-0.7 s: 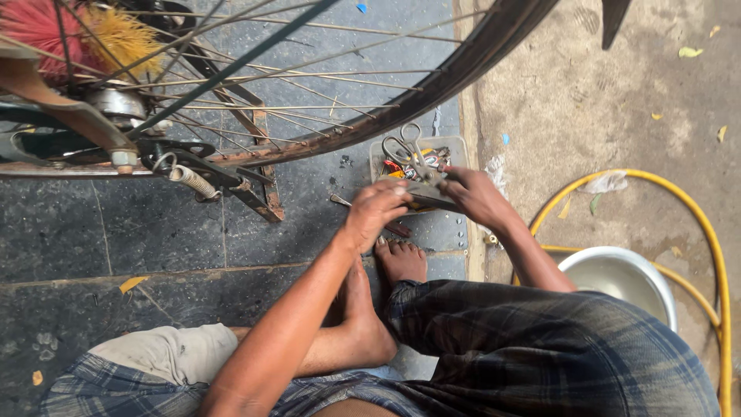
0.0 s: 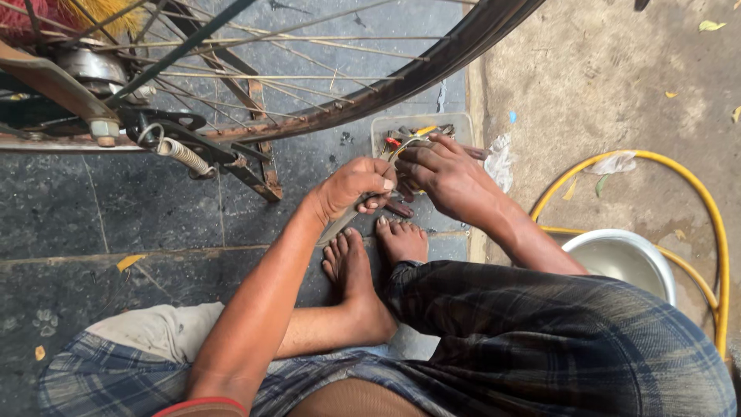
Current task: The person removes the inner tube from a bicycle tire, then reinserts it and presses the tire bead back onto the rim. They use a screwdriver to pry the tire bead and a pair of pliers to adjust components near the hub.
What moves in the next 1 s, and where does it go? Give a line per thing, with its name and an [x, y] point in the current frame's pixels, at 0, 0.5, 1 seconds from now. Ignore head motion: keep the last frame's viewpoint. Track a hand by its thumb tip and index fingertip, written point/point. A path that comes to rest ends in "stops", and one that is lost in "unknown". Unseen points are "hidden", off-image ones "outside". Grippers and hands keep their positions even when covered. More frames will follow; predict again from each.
metal scissors: [412, 148] [449, 178] [432, 179]
grey and green flat strip: [350, 213] [418, 162] [421, 179]
left hand: [390, 184]/[389, 191] [392, 156]/[392, 144] [407, 157]/[411, 147]
right hand: [422, 182]/[403, 166] [437, 228]/[445, 203] [421, 229]/[436, 211]

